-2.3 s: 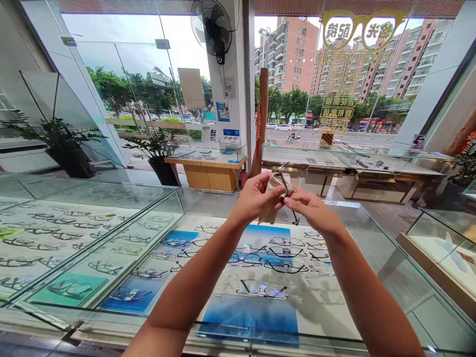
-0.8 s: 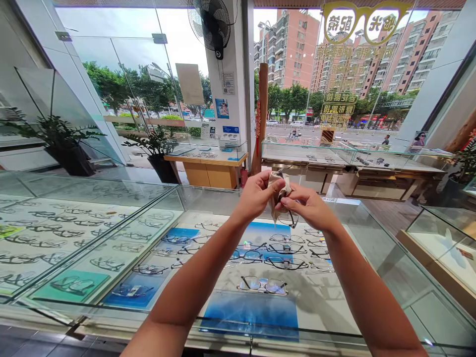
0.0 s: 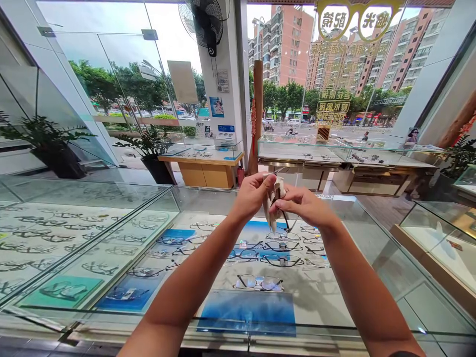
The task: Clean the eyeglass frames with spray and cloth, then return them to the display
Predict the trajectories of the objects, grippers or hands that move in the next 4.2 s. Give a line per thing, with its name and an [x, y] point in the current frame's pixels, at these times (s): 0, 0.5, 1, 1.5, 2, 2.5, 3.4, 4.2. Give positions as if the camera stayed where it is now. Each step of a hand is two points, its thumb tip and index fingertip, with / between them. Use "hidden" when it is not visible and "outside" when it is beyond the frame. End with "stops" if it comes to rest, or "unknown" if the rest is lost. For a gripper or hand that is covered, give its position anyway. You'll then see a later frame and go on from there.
dark thin-rimmed eyeglasses: [283, 205] [296, 181] [302, 170] [297, 173] [293, 172] [290, 174] stops
beige cleaning cloth: [273, 202] [277, 191] [282, 190] [282, 195] [280, 200] [275, 199] [280, 194] [275, 195]
left hand: [275, 175]/[273, 189] [266, 171]/[275, 173] [279, 178]/[281, 190] [280, 179]/[285, 190] [292, 193]/[292, 194] [287, 188]/[290, 185] [283, 181]/[290, 179] [282, 190]/[289, 178]
right hand: [275, 205]/[269, 212] [297, 181]/[285, 184] [303, 171]/[291, 173] [297, 174]/[285, 177] [292, 175]/[281, 179] [285, 179]/[274, 181] [284, 179]/[273, 180] [286, 182]/[275, 177]

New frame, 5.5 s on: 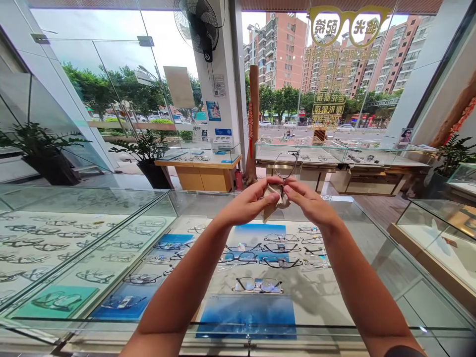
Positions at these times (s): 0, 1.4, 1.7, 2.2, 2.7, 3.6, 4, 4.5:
dark thin-rimmed eyeglasses: [285, 176] [286, 176] [285, 177] [285, 177] [285, 175] [290, 189] [291, 193] [269, 170]
beige cleaning cloth: [273, 199] [273, 202] [277, 200] [278, 201] [276, 198] [251, 188] [253, 193] [234, 184]
left hand: [279, 196]/[286, 186] [285, 193]/[288, 184] [282, 187]/[289, 185] [284, 191]/[292, 182] [281, 183]/[289, 183] [276, 200]/[269, 164] [279, 202]/[270, 172] [262, 179]/[238, 153]
right hand: [284, 188]/[269, 188] [283, 181]/[280, 197] [284, 180]/[272, 183] [285, 179]/[273, 182] [286, 178]/[274, 181] [294, 189]/[292, 208] [296, 187]/[292, 202] [284, 191]/[300, 158]

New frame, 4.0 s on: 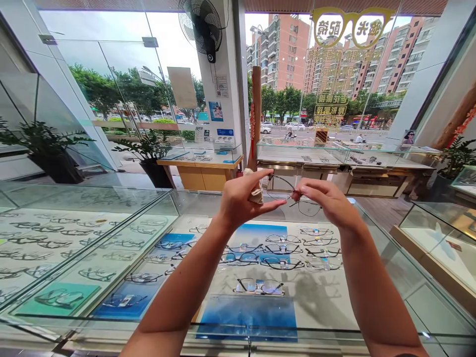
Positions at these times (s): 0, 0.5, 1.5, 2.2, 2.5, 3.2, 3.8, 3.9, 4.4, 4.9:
dark thin-rimmed eyeglasses: [295, 193] [273, 170] [287, 168] [287, 166] [286, 166] stops
beige cleaning cloth: [256, 193] [237, 184] [249, 184] [247, 183] [248, 183] [245, 183] [245, 185] stops
left hand: [282, 202]/[273, 172] [265, 179]/[241, 153] [274, 180]/[260, 163] [274, 179]/[257, 162] [274, 178]/[258, 161] [272, 177]/[253, 158] [272, 179]/[249, 154] [271, 178]/[250, 154] [271, 178]/[251, 154] [273, 179]/[248, 158]
right hand: [300, 188]/[295, 202] [287, 192]/[304, 158] [302, 177]/[314, 158] [302, 176]/[311, 155] [303, 176]/[311, 156] [301, 177]/[309, 157] [296, 179]/[305, 160] [297, 179]/[307, 159] [300, 179]/[310, 158] [298, 180]/[312, 157]

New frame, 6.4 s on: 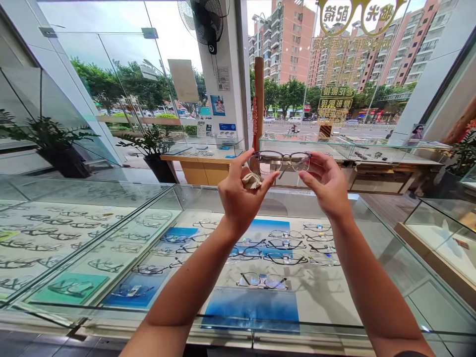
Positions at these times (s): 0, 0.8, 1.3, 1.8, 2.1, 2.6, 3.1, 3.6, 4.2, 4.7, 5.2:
dark thin-rimmed eyeglasses: [283, 162] [284, 162] [289, 163] [289, 166] [292, 182] [293, 180] [289, 181] [290, 169] [279, 175] [276, 206] [261, 224]
beige cleaning cloth: [251, 181] [249, 178] [253, 178] [256, 179] [264, 186] [263, 185] [261, 183] [267, 200] [258, 182] [265, 200] hidden
left hand: [278, 174]/[254, 152] [273, 171]/[249, 151] [278, 175]/[256, 154] [280, 178]/[265, 157] [284, 187]/[274, 162] [285, 188]/[272, 155] [286, 189]/[279, 170] [292, 182]/[291, 187] [280, 181]/[274, 183] [267, 207]/[267, 208] [251, 221]/[251, 221]
right hand: [300, 174]/[309, 155] [302, 175]/[314, 155] [321, 161]/[318, 160] [317, 164]/[314, 160] [295, 181]/[294, 182] [298, 183]/[298, 185] [292, 185]/[292, 187] [294, 177]/[293, 180] [287, 185]/[284, 191] [321, 205]/[318, 215] [322, 205]/[319, 213]

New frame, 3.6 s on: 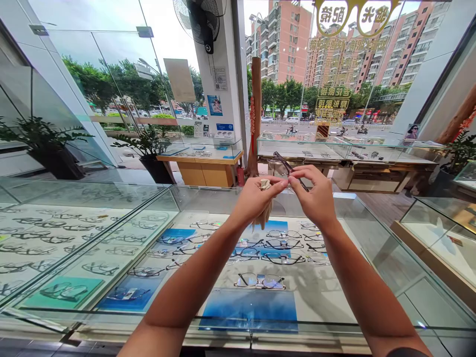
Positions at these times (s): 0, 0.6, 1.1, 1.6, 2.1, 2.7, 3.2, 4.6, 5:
dark thin-rimmed eyeglasses: [286, 170] [275, 176] [273, 206] [258, 224] hidden hidden hidden hidden [263, 203]
beige cleaning cloth: [263, 200] [255, 183] [262, 201] hidden hidden hidden [159, 238] hidden [134, 260]
left hand: [289, 183]/[287, 187] [277, 181]/[271, 183] [264, 207]/[265, 208] [248, 222]/[248, 221] [247, 228]/[247, 226] [248, 230]/[248, 226] [170, 239]/[164, 239] [183, 262]/[181, 266] [261, 209]/[256, 209]
right hand: [290, 177]/[289, 180] [283, 185]/[280, 191] [318, 205]/[315, 214] [319, 205]/[316, 212] [320, 205]/[317, 213] [319, 207]/[317, 213] [318, 209]/[316, 213] [311, 210]/[309, 217] [303, 212]/[302, 221]

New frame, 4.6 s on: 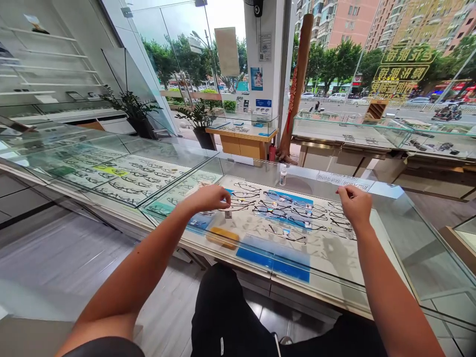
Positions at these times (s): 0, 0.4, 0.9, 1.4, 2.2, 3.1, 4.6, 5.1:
dark thin-rimmed eyeglasses: hidden [296, 171] [309, 185] [311, 186] [310, 183] [293, 177] [329, 183] [332, 181]
left hand: [229, 205]/[227, 208] [294, 175]/[289, 176] [309, 189]/[306, 190] [311, 191]/[308, 191] [305, 186]/[304, 189] [296, 175]/[293, 178] unknown
right hand: [341, 188]/[337, 194] [332, 187]/[329, 196] [315, 194]/[312, 193] [309, 196]/[310, 201] [332, 190]/[334, 181] [320, 194]/[320, 204] [322, 193]/[321, 188] [323, 193]/[322, 188]

